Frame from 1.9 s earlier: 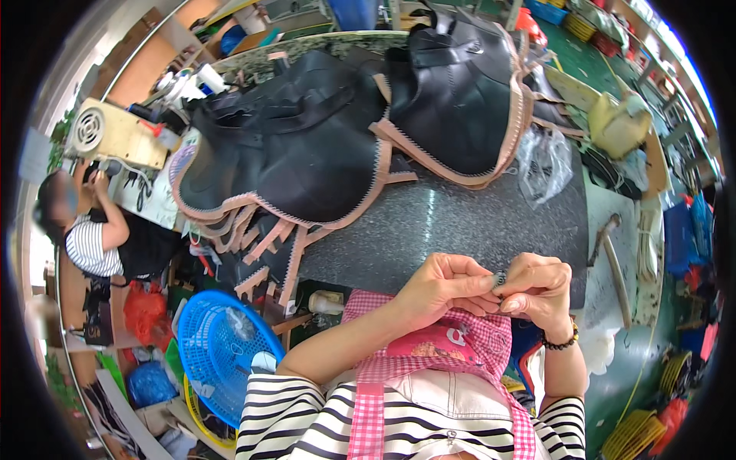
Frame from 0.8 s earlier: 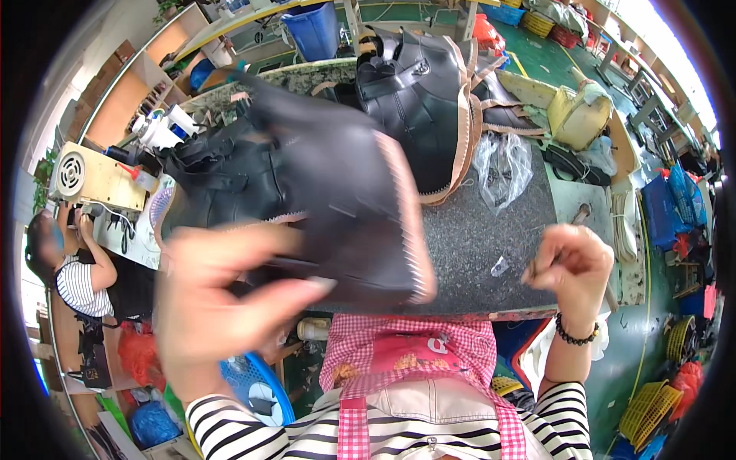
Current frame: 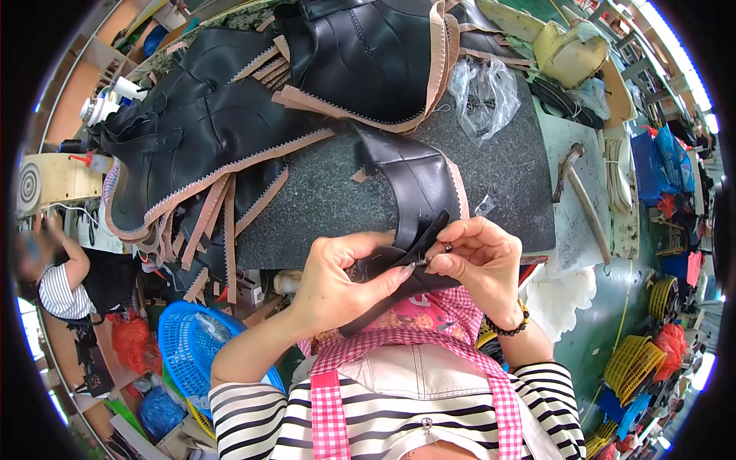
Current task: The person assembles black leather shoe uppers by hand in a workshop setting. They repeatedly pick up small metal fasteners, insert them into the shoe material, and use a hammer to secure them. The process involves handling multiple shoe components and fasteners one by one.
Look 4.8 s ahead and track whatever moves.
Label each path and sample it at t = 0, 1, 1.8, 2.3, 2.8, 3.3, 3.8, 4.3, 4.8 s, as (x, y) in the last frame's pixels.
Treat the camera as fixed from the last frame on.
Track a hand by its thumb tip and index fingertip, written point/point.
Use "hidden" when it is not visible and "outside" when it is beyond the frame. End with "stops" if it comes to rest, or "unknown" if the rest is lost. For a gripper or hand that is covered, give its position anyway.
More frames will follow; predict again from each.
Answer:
black leather shoe upper with tan trim: (416, 207) (416, 227) (397, 256) (399, 253) (412, 256) (417, 257) (420, 257) (425, 254) (405, 216)
small dark metal fastener: (423, 261) (431, 281) (422, 320) (423, 319) (424, 324) (427, 330) (425, 330) hidden hidden
left hand: (409, 275)/(407, 252) (421, 301)/(416, 283) (413, 337)/(416, 318) (407, 336)/(406, 320) (411, 338)/(398, 331) (412, 341)/(399, 334) (411, 342)/(401, 334) (411, 337)/(423, 317) (413, 246)/(417, 225)
right hand: (433, 261)/(437, 237) (433, 289)/(441, 280) (428, 328)/(428, 312) (429, 328)/(435, 311) (431, 331)/(437, 320) (442, 324)/(441, 323) (441, 326)/(439, 322) (444, 324)/(448, 312) (466, 244)/(468, 233)

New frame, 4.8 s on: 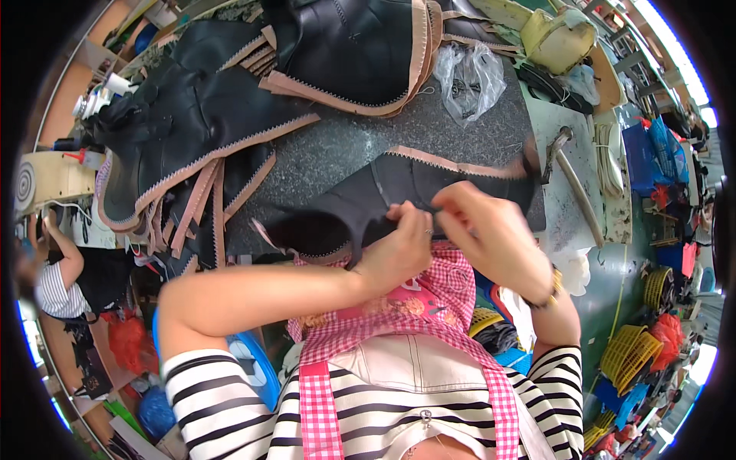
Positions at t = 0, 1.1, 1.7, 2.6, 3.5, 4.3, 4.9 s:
black leather shoe upper with tan trim: (391, 198) (380, 201) (373, 199) (397, 198) (413, 197) (404, 202) (406, 204)
hammer with wooden handle: (572, 175) (572, 175) (572, 175) (480, 213) (470, 233) (461, 214) (510, 184)
left hand: (400, 227)/(403, 206) (385, 254)/(393, 227) (380, 251)/(395, 222) (387, 251)/(407, 220) (394, 254)/(404, 224) (389, 260)/(400, 231) (392, 255)/(395, 236)
right hand: (452, 223)/(453, 211) (411, 217)/(419, 207) (398, 215)/(413, 208) (479, 205)/(482, 234) (456, 245)/(461, 242) (451, 238)/(460, 226) (492, 192)/(491, 180)

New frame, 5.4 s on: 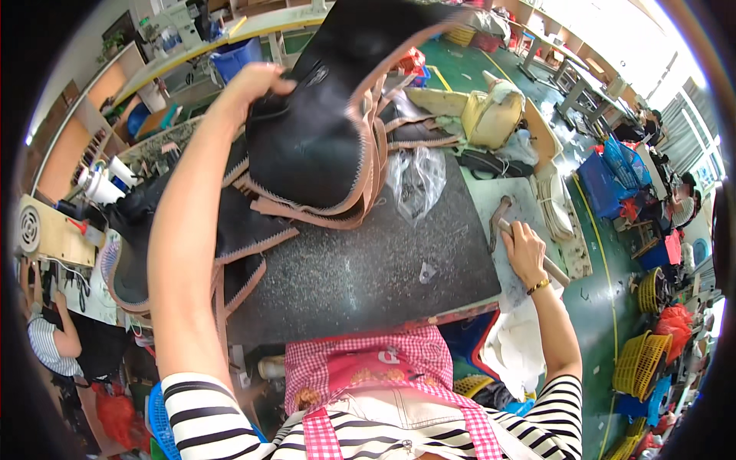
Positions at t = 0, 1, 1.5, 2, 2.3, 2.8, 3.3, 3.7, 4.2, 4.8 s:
black leather shoe upper with tan trim: (316, 121) (322, 155) stops
small dark metal fastener: hidden (434, 179) (393, 243) (387, 275) (392, 295) (388, 303) (392, 326) (386, 300) (382, 298) (377, 295)
left hand: (297, 91)/(299, 82) (411, 236)/(406, 215) (384, 241)/(389, 239) (385, 278)/(384, 290) (388, 296)/(386, 311) (378, 313)/(376, 307) (380, 320)/(385, 314) (379, 307)/(384, 295) (347, 271)/(376, 262) (363, 301)/(365, 288)
right hand: (507, 234)/(515, 228) (440, 183)/(441, 179) (399, 243)/(397, 240) (397, 284)/(393, 269) (400, 300)/(397, 290) (391, 312)/(386, 301) (408, 332)/(395, 320) (392, 314)/(389, 293) (366, 312)/(362, 295) (389, 307)/(385, 292)

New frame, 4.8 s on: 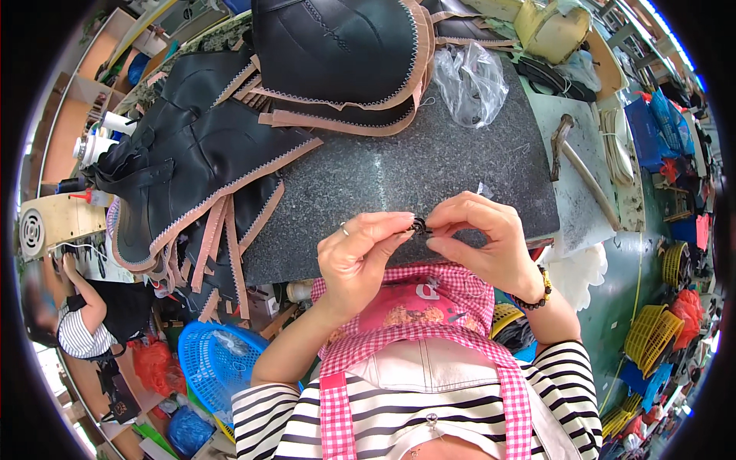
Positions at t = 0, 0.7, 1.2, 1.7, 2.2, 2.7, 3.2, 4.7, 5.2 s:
black leather shoe upper with tan trim: (190, 167) (190, 167) (190, 167) (190, 167) (190, 167) (190, 167) (190, 167) (355, 220) (375, 225)
small dark metal fastener: (420, 225) (423, 237) (423, 234) (421, 232) (425, 233) (421, 229) (432, 220) hidden (384, 286)
left hand: (401, 232)/(405, 217) (402, 239)/(411, 232) (407, 245)/(406, 228) (407, 243)/(415, 227) (416, 242)/(424, 229) (415, 235)/(421, 221) (421, 227)/(430, 211) (343, 281)/(347, 257) (369, 302)/(366, 277)
right hand: (435, 242)/(431, 223) (433, 250)/(437, 231) (434, 246)/(437, 234) (435, 243)/(436, 231) (438, 249)/(435, 237) (429, 238)/(430, 229) (430, 235)/(433, 215) (385, 285)/(373, 277) (395, 294)/(391, 287)

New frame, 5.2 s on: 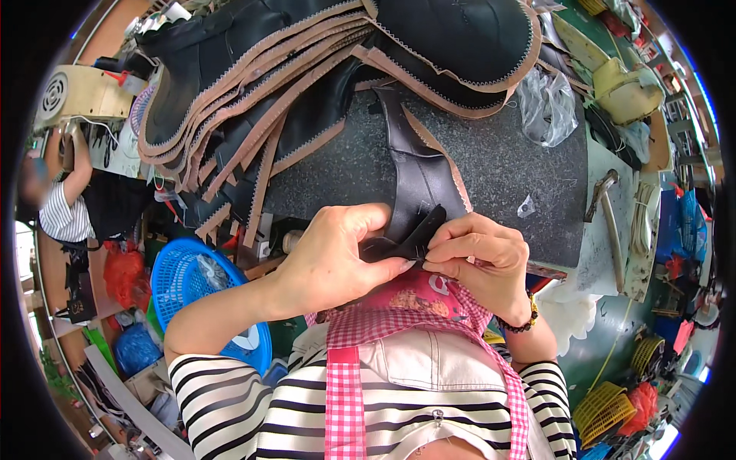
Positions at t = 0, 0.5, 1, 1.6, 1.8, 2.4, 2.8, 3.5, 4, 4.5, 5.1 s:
black leather shoe upper with tan trim: (420, 195) (426, 195) (428, 200) (435, 224) (440, 224) (447, 230) (447, 227) (447, 222) (450, 223) (445, 229) (411, 183)
small dark metal fastener: (423, 253) (424, 256) (442, 256) (434, 274) (435, 273) (434, 282) (428, 277) (433, 273) (438, 286) hidden hidden
left hand: (400, 265)/(403, 240) (408, 271)/(403, 248) (409, 274)/(410, 253) (418, 292)/(424, 271) (412, 291)/(420, 273) (416, 295)/(423, 277) (409, 286)/(423, 268) (406, 290)/(410, 269) (410, 291)/(413, 277) (407, 300)/(398, 294) (441, 233)/(456, 204)
right hand: (429, 266)/(432, 256) (433, 264)/(432, 248) (438, 266)/(444, 235) (439, 279)/(442, 268) (440, 279)/(443, 268) (444, 280)/(443, 276) (445, 272)/(450, 259) (442, 270)/(450, 256) (455, 283)/(457, 276) (448, 279)/(456, 275) (507, 227)/(513, 218)

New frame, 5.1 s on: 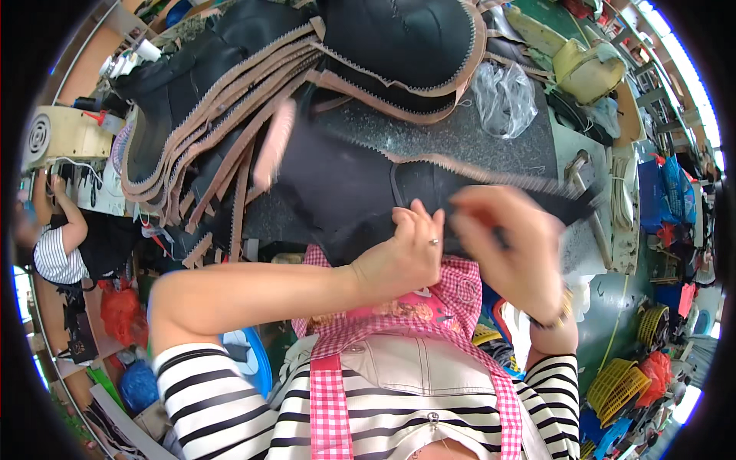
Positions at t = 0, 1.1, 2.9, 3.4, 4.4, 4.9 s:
black leather shoe upper with tan trim: (379, 195) (394, 203) (413, 196) (408, 201) (456, 14) (422, 26)
hammer with wooden handle: (587, 198) (587, 198) (443, 280) (472, 243) (586, 206) (583, 206)
left hand: (411, 240)/(422, 209) (392, 257)/(419, 232) (399, 254)/(406, 236) (389, 265)/(405, 240) outside outside
right hand: (470, 224)/(474, 215) (438, 226)/(446, 215) (448, 281)/(455, 275) (457, 257)/(467, 238) (566, 192)/(572, 182) (497, 141)/(500, 133)

